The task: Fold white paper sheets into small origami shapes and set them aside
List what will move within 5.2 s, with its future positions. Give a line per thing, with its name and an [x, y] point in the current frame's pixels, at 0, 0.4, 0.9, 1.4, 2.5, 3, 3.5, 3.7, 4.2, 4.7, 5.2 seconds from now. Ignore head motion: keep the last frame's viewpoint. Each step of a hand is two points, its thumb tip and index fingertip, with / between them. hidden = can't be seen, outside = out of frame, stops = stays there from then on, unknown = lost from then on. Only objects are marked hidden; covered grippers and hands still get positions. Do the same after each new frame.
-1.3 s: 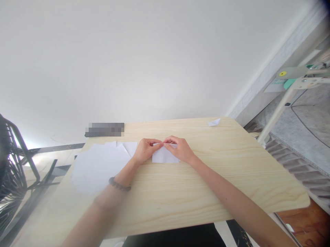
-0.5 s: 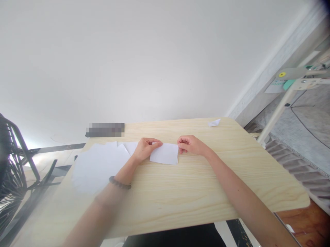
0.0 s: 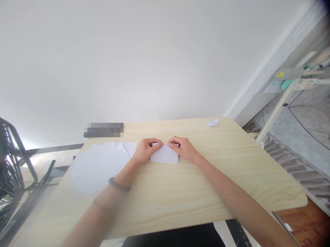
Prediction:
white folded paper sheet: [165, 154] [166, 155] [171, 154] [174, 152] [168, 154] [175, 152] [164, 154] [164, 153] [173, 152] [164, 156] [168, 151]
right hand: [170, 144]/[169, 147] [169, 146]/[167, 147] [174, 145]/[172, 146] [176, 143]/[175, 145] [173, 145]/[172, 148] [180, 143]/[179, 146] [180, 143]/[179, 148] [176, 142]/[174, 145] [181, 140]/[181, 145] [171, 146]/[169, 149] [172, 142]/[174, 142]

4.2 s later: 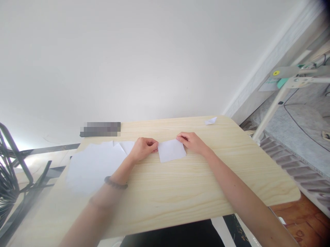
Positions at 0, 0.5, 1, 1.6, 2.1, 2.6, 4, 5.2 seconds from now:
white folded paper sheet: [172, 150] [163, 154] [167, 150] [164, 149] [163, 150] [163, 150] [162, 154] [163, 157]
left hand: [157, 145]/[159, 149] [161, 143]/[162, 147] [159, 143]/[159, 145] [160, 146]/[164, 143] [159, 145]/[164, 140] [159, 146]/[164, 141] [160, 143]/[161, 145] [163, 147]/[161, 149]
right hand: [179, 138]/[179, 143] [169, 144]/[168, 147] [171, 140]/[172, 141] [171, 143]/[165, 140] [171, 147]/[165, 145] [171, 147]/[165, 145] [169, 148]/[167, 145] [174, 149]/[174, 151]

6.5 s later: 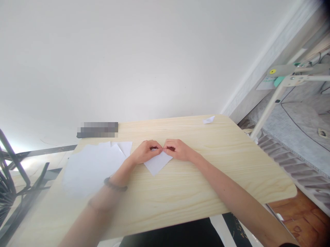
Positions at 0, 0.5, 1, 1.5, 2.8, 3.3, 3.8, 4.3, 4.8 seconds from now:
white folded paper sheet: [157, 161] [163, 161] [159, 162] [157, 162] [160, 162] [158, 159] [162, 150] [165, 144] [163, 137]
left hand: [161, 150]/[162, 153] [157, 150]/[156, 155] [160, 151]/[158, 156] [159, 150]/[156, 155] [160, 151]/[157, 157] [158, 148]/[157, 153] [152, 144]/[160, 145] [157, 146]/[162, 144] [158, 147]/[162, 142]
right hand: [167, 150]/[167, 153] [170, 150]/[171, 152] [168, 152]/[168, 155] [173, 151]/[176, 154] [168, 152]/[172, 156] [173, 150]/[175, 153] [174, 140]/[174, 142] [170, 145]/[167, 139] [170, 142]/[167, 144]

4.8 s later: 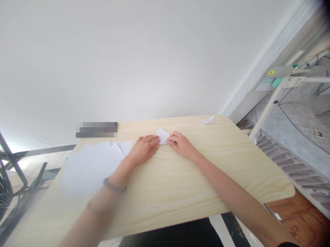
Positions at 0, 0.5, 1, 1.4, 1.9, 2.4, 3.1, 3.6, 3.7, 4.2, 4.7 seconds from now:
left hand: [158, 147]/[162, 142] [160, 149]/[164, 143] [161, 149]/[164, 146] [161, 150]/[164, 147] [161, 150]/[168, 145] [161, 150]/[167, 146] stops
right hand: [169, 142]/[167, 144] [171, 144]/[169, 146] [169, 140]/[172, 142] [170, 140]/[173, 142] [170, 139]/[173, 141] [170, 139]/[173, 141] [178, 140]/[176, 135] [172, 142]/[173, 137] [173, 142]/[173, 137] [174, 142]/[174, 136] [169, 145]/[172, 136]

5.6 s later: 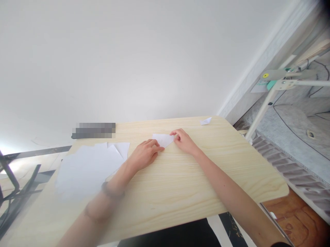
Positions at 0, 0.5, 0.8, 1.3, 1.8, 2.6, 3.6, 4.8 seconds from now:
white folded paper sheet: [163, 140] [161, 144] stops
left hand: [156, 152]/[165, 150] [157, 147]/[157, 138] [157, 147]/[156, 136] [157, 147]/[157, 139] [158, 147]/[158, 143] [157, 146]/[158, 145] [155, 146]/[153, 142] [161, 145]/[158, 142]
right hand: [176, 139]/[170, 136] [164, 149]/[166, 137] [164, 149]/[164, 137] [166, 146]/[163, 138] [165, 146]/[164, 145] [168, 145]/[165, 146] [167, 149]/[167, 145] [164, 146]/[164, 143]

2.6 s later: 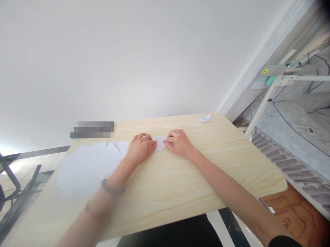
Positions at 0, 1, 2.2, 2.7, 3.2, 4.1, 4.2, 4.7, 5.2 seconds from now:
right hand: [167, 143]/[164, 144] [166, 147]/[167, 143] [163, 144]/[164, 141] [164, 144]/[163, 142] [167, 142]/[163, 137] [167, 142]/[165, 137] [167, 141]/[165, 136] [169, 139]/[166, 135] [168, 142]/[165, 138]

